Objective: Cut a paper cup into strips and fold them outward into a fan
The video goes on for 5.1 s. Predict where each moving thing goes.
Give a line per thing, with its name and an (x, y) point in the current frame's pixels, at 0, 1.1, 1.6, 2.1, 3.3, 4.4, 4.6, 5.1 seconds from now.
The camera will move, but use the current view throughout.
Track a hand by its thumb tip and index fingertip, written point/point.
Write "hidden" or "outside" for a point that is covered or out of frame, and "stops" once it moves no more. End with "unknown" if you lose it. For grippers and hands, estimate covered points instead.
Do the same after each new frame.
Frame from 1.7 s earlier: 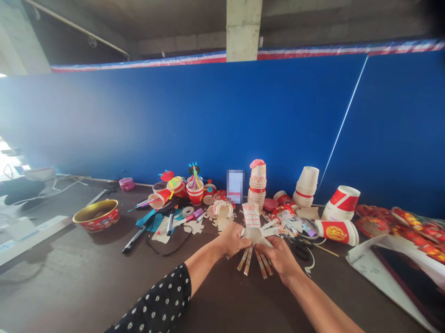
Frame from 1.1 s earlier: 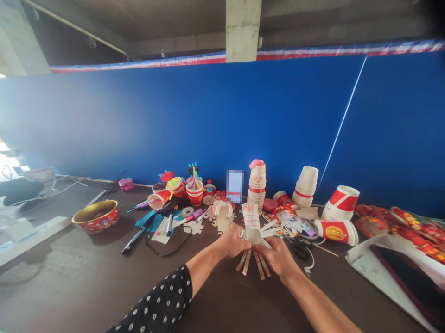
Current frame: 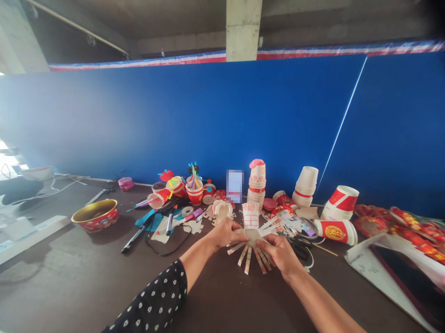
paper cup cut into strips: (252, 236) (250, 231) (252, 228) (268, 222) (256, 236) (258, 226) stops
left hand: (252, 239)/(244, 240) (250, 225)/(245, 230) (247, 237)/(254, 237) (250, 227)/(241, 210) (253, 228)/(255, 227) (256, 229)/(253, 225) (260, 232)/(254, 224) (260, 233)/(255, 226)
right hand: (255, 239)/(258, 248) (260, 232)/(259, 235) (269, 229)/(256, 234) (271, 227)/(271, 222) unknown

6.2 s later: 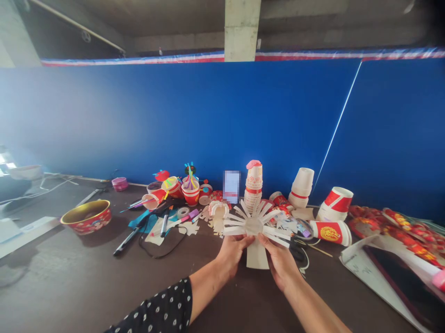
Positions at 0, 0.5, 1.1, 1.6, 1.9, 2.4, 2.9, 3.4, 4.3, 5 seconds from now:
paper cup cut into strips: (254, 227) (254, 226) (251, 222) (249, 220) (258, 218) (262, 220) (253, 230) (249, 235) (250, 237) (252, 241)
left hand: (257, 235)/(257, 236) (256, 233)/(257, 238) (249, 227)/(249, 241) (248, 226)/(245, 241) (260, 237)/(251, 251) (263, 245)/(257, 253) (250, 227)/(244, 219) (248, 227)/(248, 225) (250, 230)/(253, 230) (255, 233)/(254, 231)
right hand: (260, 234)/(258, 224) (259, 235)/(254, 229) (254, 240)/(251, 236) (254, 237)/(253, 239) (260, 234)/(258, 234) (264, 231)/(261, 232) (259, 234)/(259, 222) (256, 235)/(253, 228) (257, 236)/(254, 232) (256, 236)/(257, 236)

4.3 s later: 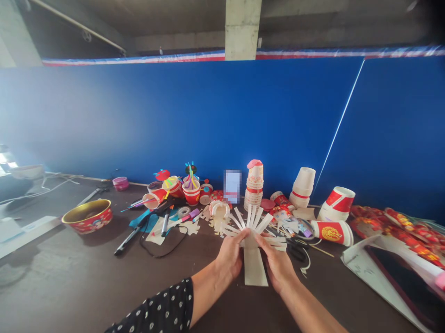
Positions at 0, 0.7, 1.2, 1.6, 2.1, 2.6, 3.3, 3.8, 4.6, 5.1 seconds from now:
paper cup cut into strips: (250, 237) (253, 241) (251, 240) (257, 233) (257, 231) (254, 228) (254, 228) (252, 232) (247, 235) (253, 232)
left hand: (251, 230)/(254, 230) (256, 233)/(255, 231) (255, 231)/(255, 229) (253, 232)/(252, 229) (257, 233)/(256, 235) (256, 234)/(253, 228) (256, 234)/(256, 230) (248, 226)/(246, 222) (246, 225)/(249, 225) (250, 229)/(245, 222)
right hand: (258, 236)/(255, 232) (257, 236)/(257, 235) (257, 236)/(254, 234) (264, 232)/(263, 227) (265, 231)/(265, 224) (261, 235)/(260, 223) (260, 235)/(260, 223) (260, 234)/(258, 223) (256, 237)/(251, 230) (261, 234)/(259, 226)

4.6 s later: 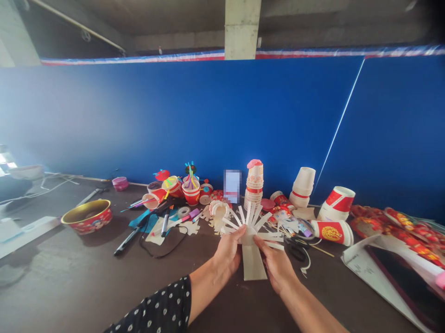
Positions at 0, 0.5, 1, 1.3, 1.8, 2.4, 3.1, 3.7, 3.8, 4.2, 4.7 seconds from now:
paper cup cut into strips: (248, 235) (254, 232) (252, 234) (248, 249) (247, 259) (244, 253) (250, 256) stops
left hand: (247, 225)/(249, 225) (250, 229)/(245, 222) (223, 209)/(221, 210) (250, 231)/(254, 227) (265, 286)/(273, 255) (265, 300)/(279, 263) (253, 282)/(252, 236) (252, 284)/(252, 236) (251, 284)/(252, 237) (252, 286)/(252, 237) (251, 282)/(253, 234)
right hand: (256, 237)/(251, 230) (261, 234)/(259, 226) (264, 233)/(265, 238) (257, 242)/(261, 250) (271, 237)/(275, 243) (247, 261)/(250, 234) (250, 263)/(254, 236) unknown

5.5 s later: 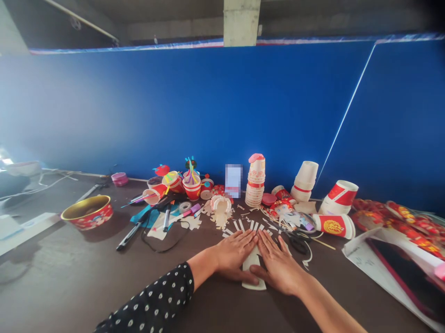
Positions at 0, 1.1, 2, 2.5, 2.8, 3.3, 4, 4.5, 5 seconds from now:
paper cup cut into strips: (252, 253) (253, 251) (252, 242) (252, 242) (255, 233) (253, 242) (259, 230) stops
right hand: (251, 266)/(255, 236) (250, 264)/(257, 235) (260, 249)/(260, 231) (268, 246)/(260, 252) (269, 239)/(262, 241) (262, 243)/(257, 239) (271, 231)/(273, 233) (267, 230)/(269, 232) (266, 230)/(267, 232)

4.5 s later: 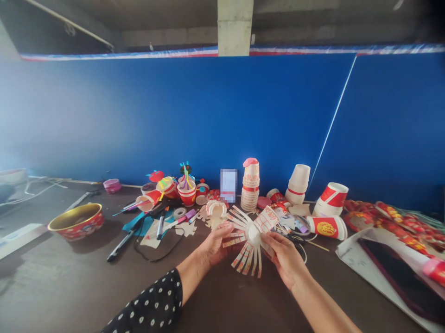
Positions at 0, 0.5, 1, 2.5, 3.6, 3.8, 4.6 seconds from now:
paper cup cut into strips: (253, 234) (253, 233) (255, 232) (238, 228) (228, 217) (229, 218) hidden
black-handled scissors: hidden hidden hidden (290, 240) (263, 244) (265, 254) (262, 252)
left hand: (235, 226)/(239, 230) (248, 234)/(250, 234) (229, 219)/(241, 229) (240, 234)/(239, 230) (230, 217)/(230, 223) (230, 218)/(230, 221) unknown
right hand: (262, 234)/(263, 237) (260, 234)/(262, 236) (263, 232)/(264, 235) (296, 246)/(289, 233) (261, 247)/(264, 238) (255, 252)/(261, 245) (255, 253)/(261, 247)

